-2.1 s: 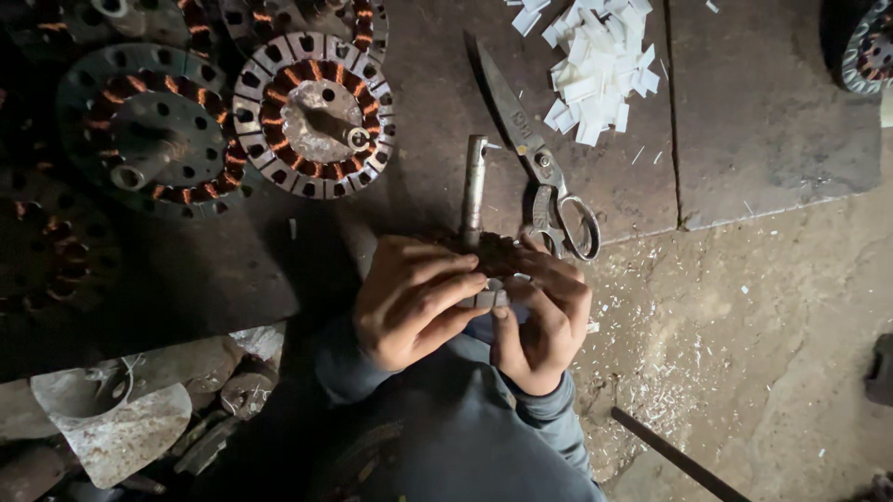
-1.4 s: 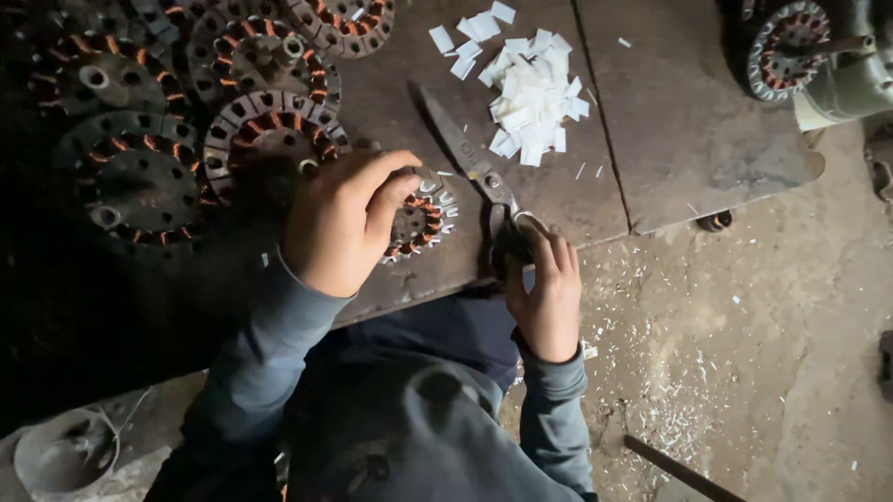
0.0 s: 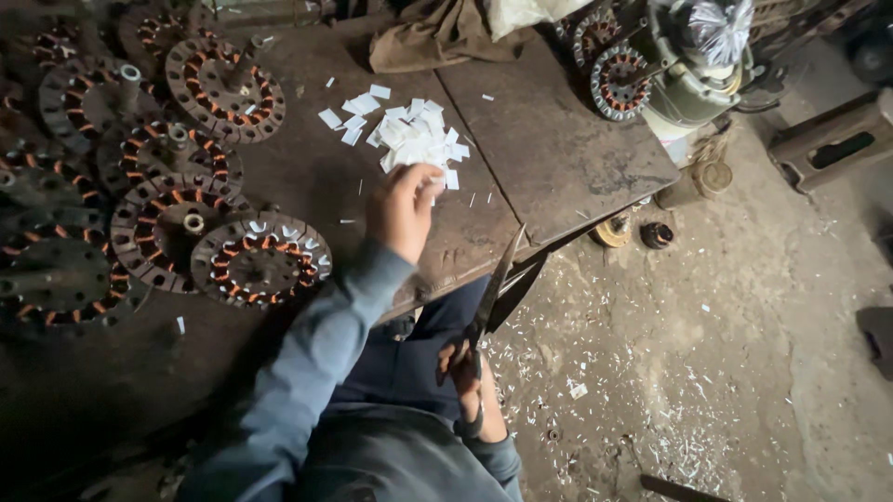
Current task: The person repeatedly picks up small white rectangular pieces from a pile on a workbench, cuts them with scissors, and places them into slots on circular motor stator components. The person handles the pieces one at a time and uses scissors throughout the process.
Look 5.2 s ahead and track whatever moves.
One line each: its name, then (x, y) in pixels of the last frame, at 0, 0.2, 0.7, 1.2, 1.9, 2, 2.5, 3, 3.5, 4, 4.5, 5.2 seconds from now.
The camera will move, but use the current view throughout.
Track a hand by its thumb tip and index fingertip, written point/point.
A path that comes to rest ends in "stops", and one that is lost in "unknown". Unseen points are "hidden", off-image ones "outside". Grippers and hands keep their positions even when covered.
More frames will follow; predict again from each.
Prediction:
large metal scissors: (483, 318) (475, 316) (498, 336) (524, 389) (532, 401) (529, 396) (483, 384) (485, 365) (464, 304) (399, 234) stops
small white rectangular piece: (434, 183) (472, 247) (494, 295) (541, 352) (529, 326) (528, 323) (519, 304) (501, 300) (428, 271) (395, 291) (401, 310) (395, 322)
left hand: (435, 189)/(435, 179) (468, 255)/(477, 235) (495, 306)/(500, 285) (523, 363)/(544, 343) (533, 363)/(554, 341) (537, 363)/(553, 335) (511, 304)/(516, 288) (489, 303)/(495, 282) (420, 281)/(414, 259) (385, 303)/(384, 287) (390, 316)/(391, 308) (383, 329)/(385, 323)
right hand: (471, 377)/(447, 351) (443, 367)/(458, 333) (453, 370)/(480, 353) (485, 438)/(492, 431) (488, 430)/(499, 432) (482, 427)/(495, 426) (445, 436)/(459, 415) (440, 407)/(465, 421) (445, 354)/(478, 360) (417, 294)/(416, 282) (415, 310)/(412, 305) (406, 315)/(396, 298)

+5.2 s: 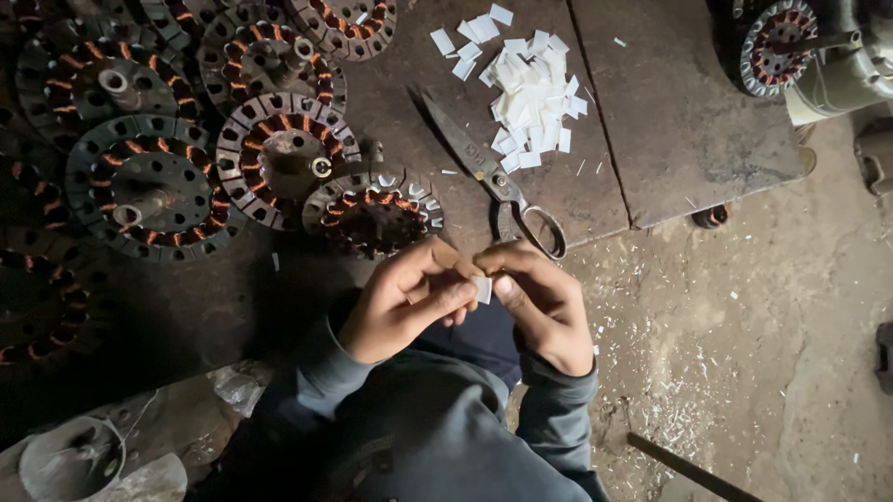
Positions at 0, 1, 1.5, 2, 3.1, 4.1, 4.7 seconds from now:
copper-wound stator with white slot liners: (374, 215) (374, 215) (374, 215) (374, 215) (418, 234) (417, 251) (417, 272)
small white rectangular piece: (480, 289) (472, 295) (433, 290) (390, 287) hidden (441, 253) (436, 281)
left hand: (465, 292)/(466, 284) (455, 298)/(453, 290) (434, 301)/(417, 299) (388, 287)/(373, 286) (396, 258)/(386, 220) (400, 274)/(406, 230) (427, 289)/(408, 251)
right hand: (496, 286)/(486, 261) (501, 294)/(503, 279) (445, 296)/(441, 286) (396, 309)/(392, 278) (454, 237)/(462, 229) (440, 269)/(451, 259) (439, 285)/(449, 250)

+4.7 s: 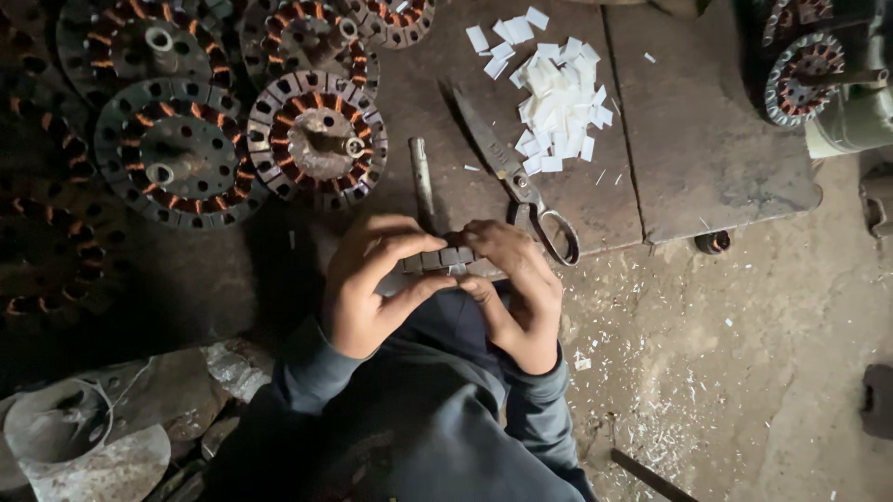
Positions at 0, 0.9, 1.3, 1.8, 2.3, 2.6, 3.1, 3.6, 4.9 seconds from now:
large metal scissors: (519, 181) (519, 181) (519, 181) (526, 177) (540, 255) (522, 297) (569, 289) (576, 300) (585, 353)
copper-wound stator with white slot liners: (440, 259) (445, 282) (452, 248) (443, 200) (429, 197) stops
small white rectangular piece: hidden hidden hidden hidden hidden hidden (608, 237) (630, 281) (671, 363)
left hand: (447, 277)/(433, 237) (455, 301)/(449, 270) (465, 255)/(459, 220) (433, 170)/(430, 141) (543, 226)/(570, 211) (562, 161)/(570, 147) (581, 239)/(608, 235) (624, 287)/(631, 273) (651, 365)/(673, 355)
right hand: (459, 275)/(473, 240) (471, 287)/(487, 273) (520, 270)/(531, 259) (539, 255)/(558, 209) (526, 294)/(535, 292) (498, 332)/(496, 340) (523, 326)/(537, 308) (528, 325)/(547, 335) (539, 369)/(569, 356)

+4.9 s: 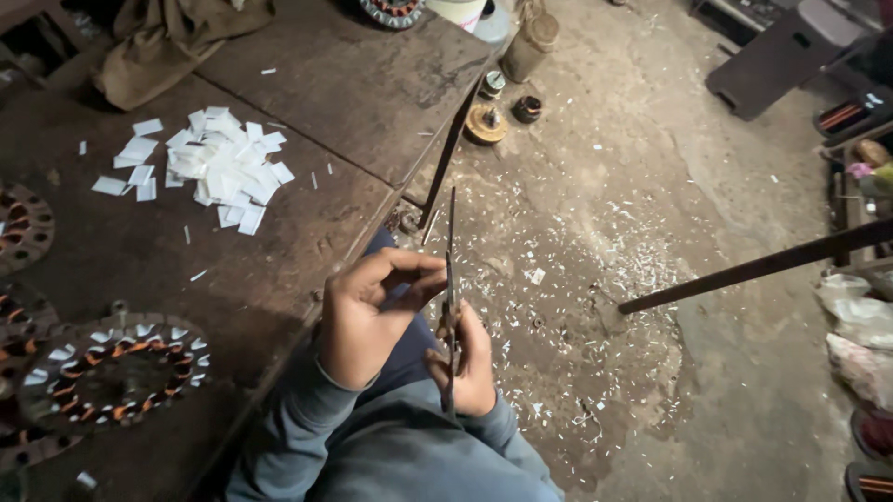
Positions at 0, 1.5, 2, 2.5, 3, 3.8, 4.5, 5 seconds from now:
large metal scissors: (451, 307) (403, 295) (376, 333) (365, 337) (375, 326) (286, 274) (243, 274) (243, 274)
small white rectangular piece: (444, 269) (336, 274) (268, 256) (302, 256) (313, 257) (241, 305) (300, 309) (317, 318)
left hand: (434, 285)/(436, 263) (332, 284)/(318, 285) (264, 266)/(269, 244) (296, 272)/(277, 221) (309, 275)/(299, 258) (241, 316)/(229, 310) (297, 326)/(289, 311) (313, 328)/(310, 327)
right hand: (430, 354)/(442, 321) (395, 347)/(405, 339) (397, 394)/(391, 378) (377, 411)/(386, 390) (368, 391)/(401, 380) (334, 320)/(339, 284) (311, 312)/(309, 300) (328, 312)/(326, 307)

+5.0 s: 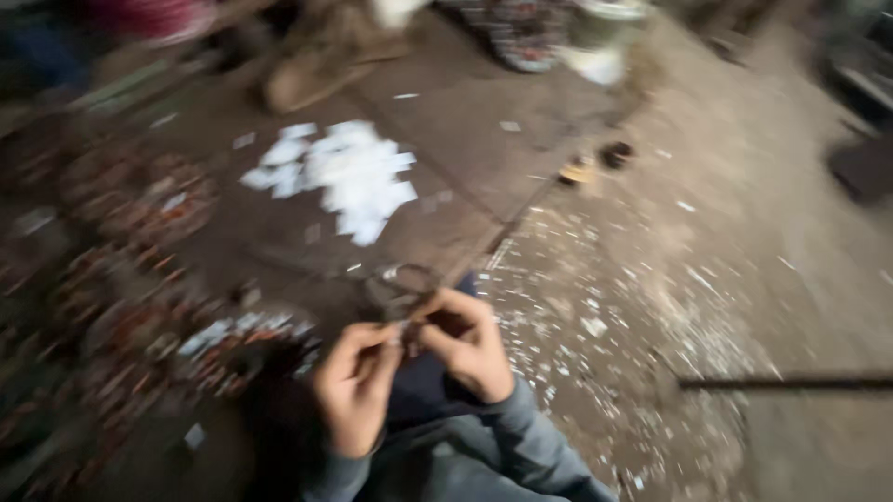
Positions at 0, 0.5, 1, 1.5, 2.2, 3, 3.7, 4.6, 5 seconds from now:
copper-wound stator with white slot liners: (248, 351) (248, 351) (248, 351) (284, 323) (314, 339) (326, 339) (352, 355) (307, 323) (279, 334)
small white rectangular piece: (400, 329) (338, 375) (305, 388) hidden hidden (331, 334) hidden hidden hidden
left hand: (393, 337)/(390, 335) (343, 384)/(332, 390) (251, 407)/(238, 397) (273, 329)/(225, 296) (306, 373)/(285, 330) (326, 351)/(285, 327) (339, 364)/(310, 351) (272, 329)/(244, 327) (246, 309)/(221, 309)
right hand: (415, 327)/(414, 321) (346, 366)/(347, 365) (322, 393)/(317, 383) (315, 303)/(320, 296) (333, 333)/(329, 317) (346, 337)/(340, 299) (360, 347)/(363, 321) (375, 313)/(372, 284) (408, 332)/(398, 292)

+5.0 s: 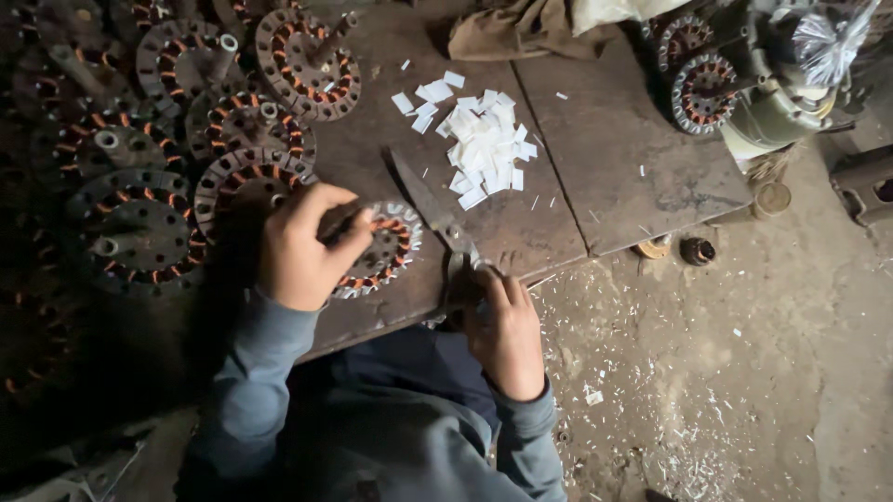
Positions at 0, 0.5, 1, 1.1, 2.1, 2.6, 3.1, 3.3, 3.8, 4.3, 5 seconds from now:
large metal scissors: (455, 234) (521, 290) (583, 353) (572, 359) (536, 366) (554, 383) (541, 374) (539, 376) (537, 369) (528, 302) (464, 229)
copper-wound stator with white slot liners: (366, 251) (390, 245) stops
small white rectangular piece: hidden hidden (465, 258) (465, 275) (555, 326) (586, 351) (575, 341) (570, 337) (561, 332) (515, 300) (448, 310)
left hand: (370, 215)/(351, 204) (467, 254)/(471, 224) (474, 316)/(468, 262) (459, 312)/(466, 279) (544, 330)/(553, 318) (577, 352)/(582, 342) (554, 341)/(567, 329) (558, 335)/(566, 324) (542, 339)/(556, 319) (506, 310)/(506, 296) (440, 323)/(437, 312)
right hand: (472, 307)/(483, 268) (490, 338)/(492, 333) (545, 382)/(537, 394) (530, 374)/(526, 388) (489, 391)/(511, 366) (504, 414)/(514, 414) (503, 405)/(512, 406) (496, 413)/(524, 374) (512, 417)/(519, 410) (509, 353)/(535, 355) (463, 320)/(460, 309)

